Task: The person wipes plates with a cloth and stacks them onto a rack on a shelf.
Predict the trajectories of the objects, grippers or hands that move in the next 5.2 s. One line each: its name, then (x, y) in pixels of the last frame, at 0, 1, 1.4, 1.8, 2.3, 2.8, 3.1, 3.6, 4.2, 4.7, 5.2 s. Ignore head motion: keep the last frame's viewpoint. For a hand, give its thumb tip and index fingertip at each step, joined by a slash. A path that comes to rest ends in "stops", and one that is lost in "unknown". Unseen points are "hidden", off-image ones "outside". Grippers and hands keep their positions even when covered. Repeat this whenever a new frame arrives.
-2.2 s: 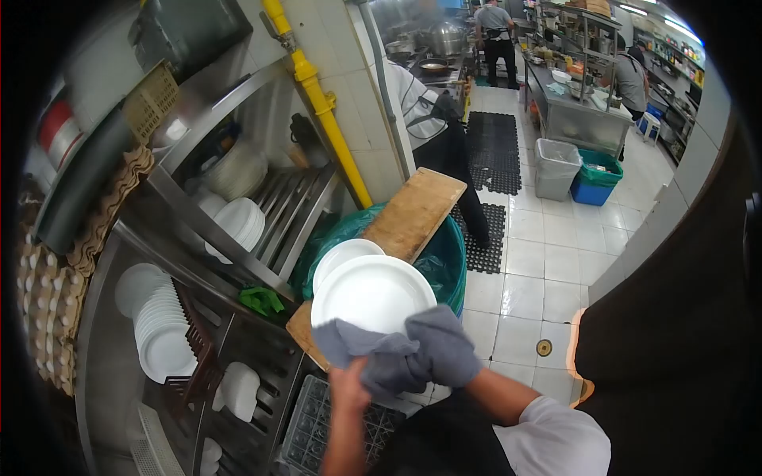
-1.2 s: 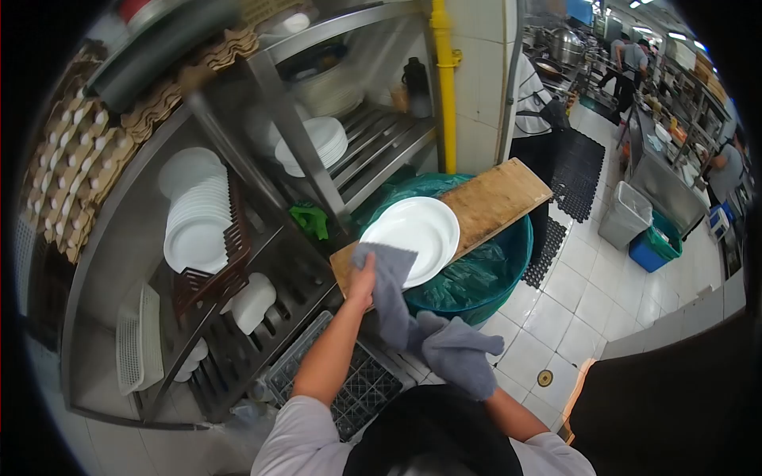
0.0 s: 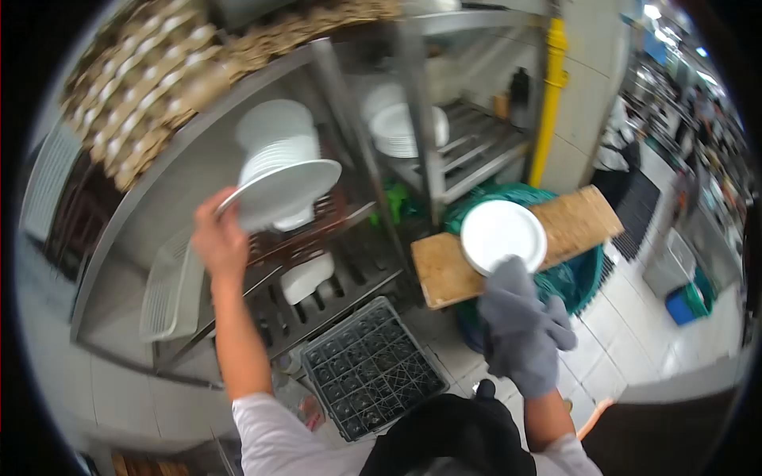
grey cloth: (522, 328) (542, 357) (569, 359) (530, 347) (528, 361) (506, 338) (543, 328) (525, 338) (497, 346) (533, 363) (544, 326)
white plate: (280, 194) (525, 302) (541, 327) (550, 292) (526, 296) (500, 243) (509, 231) stops
white plate: hidden (278, 198) (278, 198) (278, 198) (278, 198) (278, 198) (278, 198) (285, 195) (422, 299) (513, 292) (509, 307)
left hand: (230, 201)/(225, 192) (511, 261)/(506, 222) (543, 279)/(550, 235) (503, 315)/(503, 291) (490, 321)/(490, 299) (456, 236)/(449, 241) (398, 230)/(388, 223) (263, 176)/(259, 165) (353, 291)/(370, 273) (390, 277)/(368, 242) (481, 266)/(513, 236)
right hand: (502, 318)/(507, 292) (543, 345)/(555, 330) (551, 362)/(567, 338) (555, 339)/(567, 324) (562, 313)/(567, 307) (525, 341)/(531, 331) (564, 330)/(574, 315) (516, 340)/(530, 316) (453, 342)/(467, 325) (524, 337)/(558, 316) (529, 330)/(545, 325)

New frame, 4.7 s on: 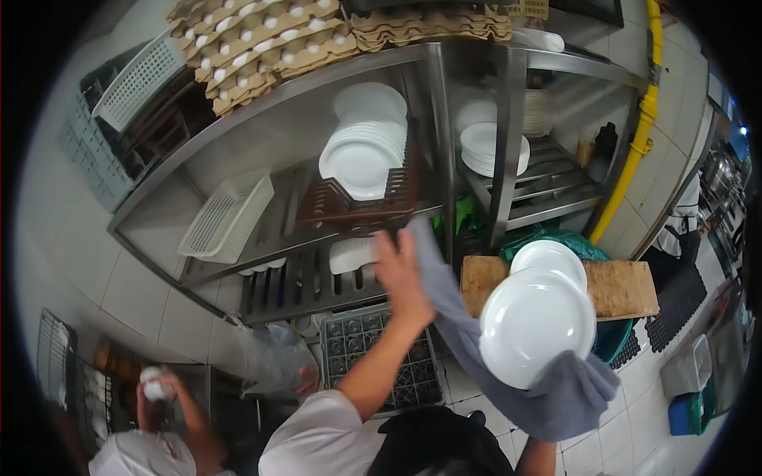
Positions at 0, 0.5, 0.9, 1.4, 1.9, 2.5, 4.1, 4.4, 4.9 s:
grey cloth: (530, 399) (553, 369) (535, 380) (527, 380) (516, 351) (503, 363) (529, 378) (540, 370) (563, 382)
white plate: (537, 327) (528, 338) (533, 328) (532, 320) (546, 279) (557, 265) stops
white plate: (360, 168) (360, 168) (360, 168) (360, 168) (360, 168) (360, 168) (572, 310) (541, 317) (562, 324)
left hand: (435, 274)/(427, 236) (518, 293)/(555, 276) (492, 327)/(500, 308) (493, 305)/(500, 303) (506, 278)/(503, 275) (372, 177)/(369, 158) (430, 297)/(441, 283) (554, 354)/(562, 323) (553, 291)/(546, 271)
right hand: (532, 372)/(568, 363) (539, 368)/(554, 368) (541, 356)/(551, 352) (548, 347)/(550, 350) (518, 373)/(522, 359) (501, 348)/(511, 329) (587, 354)/(594, 350) (527, 362)/(556, 343) (578, 352)/(581, 349)

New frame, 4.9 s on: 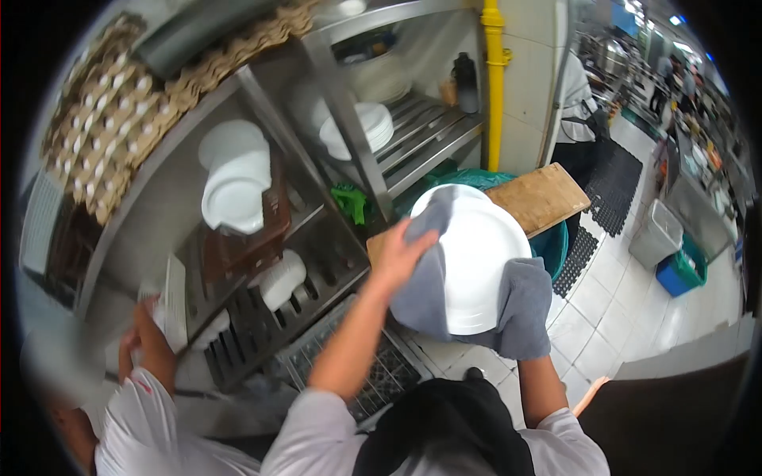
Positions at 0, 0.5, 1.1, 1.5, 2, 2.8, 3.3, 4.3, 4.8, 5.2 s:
grey cloth: (500, 319) (481, 316) (445, 330) (445, 311) (468, 329) (422, 308) (492, 343) (480, 319) (484, 332) (473, 353)
white plate: (469, 264) (415, 290) (440, 244) (453, 217) stops
white plate: (233, 205) (233, 205) (233, 205) (233, 205) (233, 205) (284, 244) (443, 275) (455, 257) (449, 273) (477, 278)
left hand: (441, 238)/(431, 222) (353, 273)/(392, 243) (406, 240)/(407, 241) (371, 245)/(370, 244) (264, 207)/(250, 194) (225, 248)/(218, 250) (383, 341)/(385, 322) (407, 277)/(413, 265) (412, 290)/(412, 271) (449, 368)/(460, 352)
right hand: (500, 283)/(503, 280) (471, 296)/(473, 284) (453, 323)/(455, 314) (451, 322)/(452, 298) (454, 318)/(464, 283) (403, 303)/(409, 274) (448, 331)/(448, 287) (495, 298)/(496, 295) (489, 325)/(497, 317) (503, 290)/(502, 284)

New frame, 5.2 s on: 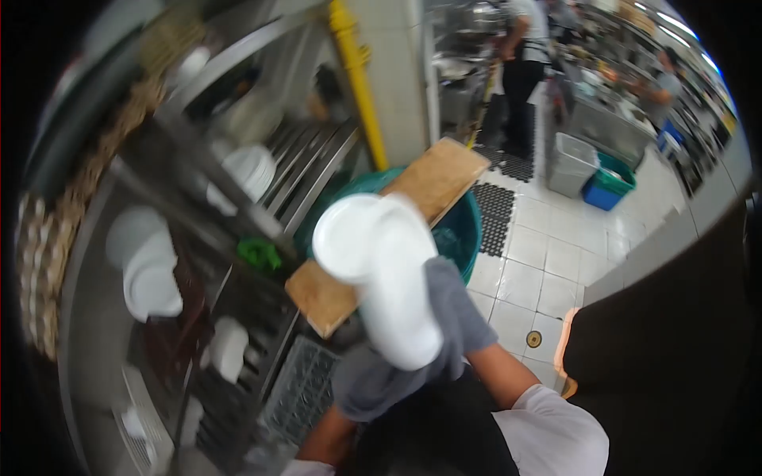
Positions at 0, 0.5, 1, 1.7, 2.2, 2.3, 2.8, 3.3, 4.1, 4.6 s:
grey cloth: (423, 357) (387, 341) (446, 318) (385, 397) (374, 374) (376, 371) (418, 352) (442, 321) (393, 340) (349, 374)
white plate: (399, 283) (494, 257) (387, 298) (247, 381) (222, 410) (224, 409) (244, 379) (340, 274) (360, 218) (360, 218)
left hand: (405, 380)/(410, 360) (341, 332)/(341, 313) (363, 284)/(342, 256) (286, 345)/(286, 336) (280, 369)/(277, 365) (280, 370)/(277, 364) (279, 355)/(278, 345) (309, 280)/(309, 272) (232, 342)/(224, 325) (130, 278)/(125, 270)
right hand: (425, 287)/(423, 282) (446, 272)/(453, 278) (438, 279)/(438, 263) (392, 414)/(373, 398) (386, 371)/(374, 341) (383, 367)/(371, 334) (422, 345)/(428, 308) (459, 322)/(465, 309) (382, 333)/(380, 311) (326, 362)/(313, 340)

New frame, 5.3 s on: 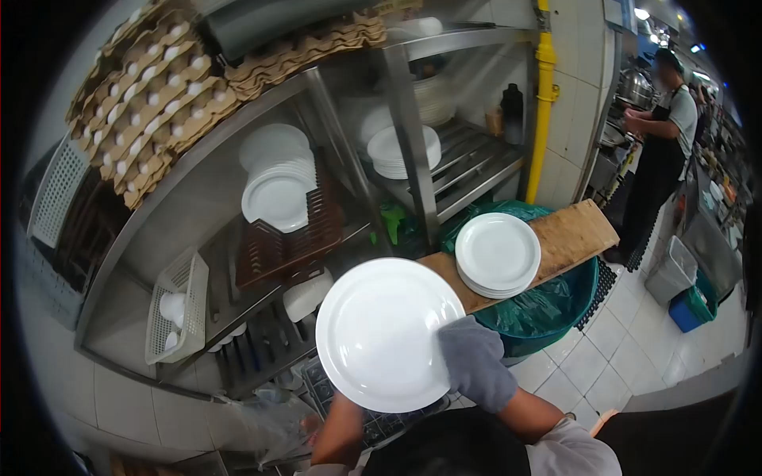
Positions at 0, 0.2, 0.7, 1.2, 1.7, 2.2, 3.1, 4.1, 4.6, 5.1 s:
grey cloth: (476, 361) (515, 359) (521, 340) (554, 347) (555, 332) (504, 349) (495, 356) (472, 346) (432, 391) (455, 372)
white plate: (391, 334) (466, 288) (497, 303) (515, 298) (498, 273) (482, 276) (477, 277) (500, 244) stops
left hand: (365, 345)/(382, 330) (392, 371)/(396, 361) (485, 350)/(511, 321) (489, 278)/(495, 244) (440, 296)/(448, 280) (436, 322)/(435, 305) (455, 278)/(453, 276) (271, 198)/(266, 195) (261, 134)/(252, 123) (235, 142)/(233, 131)
right hand: (448, 354)/(452, 347) (503, 343)/(514, 331) (510, 356)/(526, 345) (540, 345)/(553, 326) (522, 339)/(540, 307) (514, 337)/(526, 321) (502, 363)/(515, 350) (516, 380)/(526, 399) (438, 427)/(436, 449) (484, 325)/(499, 310)

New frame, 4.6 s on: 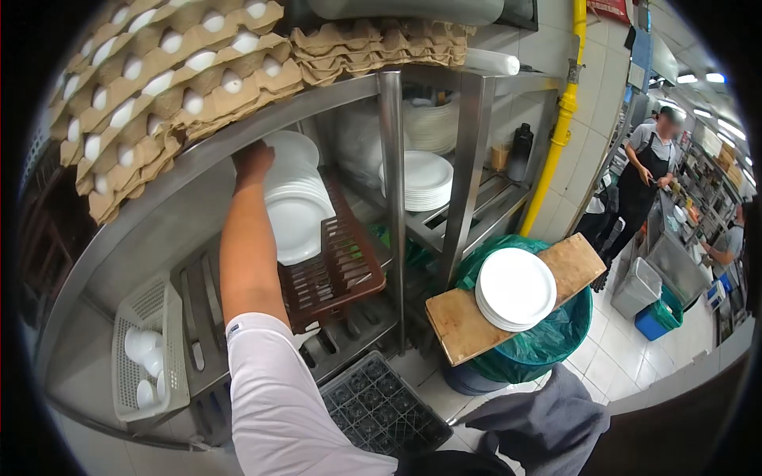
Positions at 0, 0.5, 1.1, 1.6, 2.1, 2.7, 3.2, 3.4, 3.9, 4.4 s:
grey cloth: (548, 426) (545, 405) (524, 394) (556, 383) (564, 369) (604, 386) (597, 382) (576, 388) (571, 392) (550, 375)
white plate: (286, 154) (279, 147) (463, 352) (593, 315) (571, 347) (581, 365) (571, 368) (561, 333) (536, 370) (528, 323)
left hand: (267, 140)/(257, 125) (236, 145)/(235, 130) (417, 344)/(402, 333) (412, 375)/(415, 366) (552, 386)/(575, 362) (567, 343)/(600, 309) (528, 363)/(533, 355) (533, 374)/(527, 357) (540, 351)/(540, 341) (484, 316)/(486, 313)
right hand: (563, 451)/(570, 467) (565, 360)/(578, 346) (505, 392)/(511, 371) (618, 352)/(623, 334) (560, 398)/(558, 384) (593, 385)/(597, 367) (601, 361)/(603, 352) (565, 368)/(568, 358) (547, 376)/(554, 355) (561, 368)/(568, 357)

